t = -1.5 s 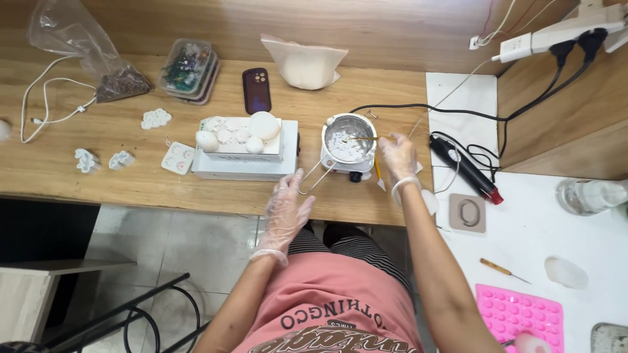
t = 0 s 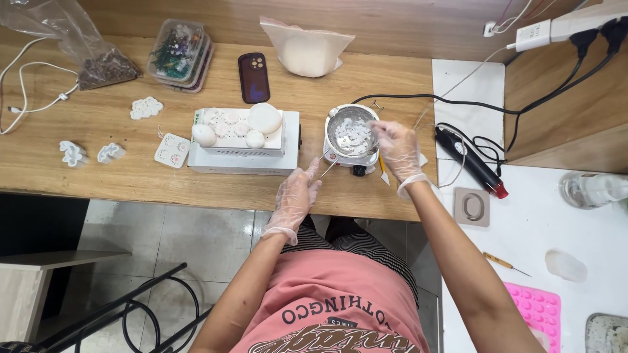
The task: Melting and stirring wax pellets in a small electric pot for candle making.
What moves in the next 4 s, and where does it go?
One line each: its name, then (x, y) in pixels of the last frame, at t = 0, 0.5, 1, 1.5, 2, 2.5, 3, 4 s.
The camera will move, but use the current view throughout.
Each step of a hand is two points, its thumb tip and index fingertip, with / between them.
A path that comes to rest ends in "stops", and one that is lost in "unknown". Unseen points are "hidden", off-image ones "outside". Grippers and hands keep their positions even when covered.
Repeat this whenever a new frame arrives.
small metal spoon: (371, 135) (360, 137) (367, 137) (378, 124) (374, 132) (359, 140) (358, 141) (364, 121)
right hand: (374, 128)/(369, 129) (378, 132)/(370, 135) (385, 128)/(379, 131) (388, 127)/(384, 128) (379, 129)/(374, 130) (370, 141)/(367, 141) (367, 144)/(370, 148) (373, 123)/(374, 125)

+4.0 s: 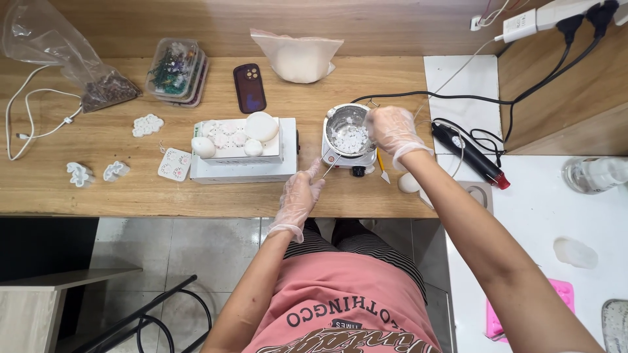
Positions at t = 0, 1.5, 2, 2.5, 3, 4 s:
small metal spoon: (361, 122) (356, 141) (360, 134) (360, 139) (359, 142) (369, 134)
right hand: (370, 123)/(371, 125) (369, 137)/(367, 140) (365, 138)/(365, 143) (365, 146)/(366, 146) (368, 142)/(371, 144) (378, 131)/(381, 134)

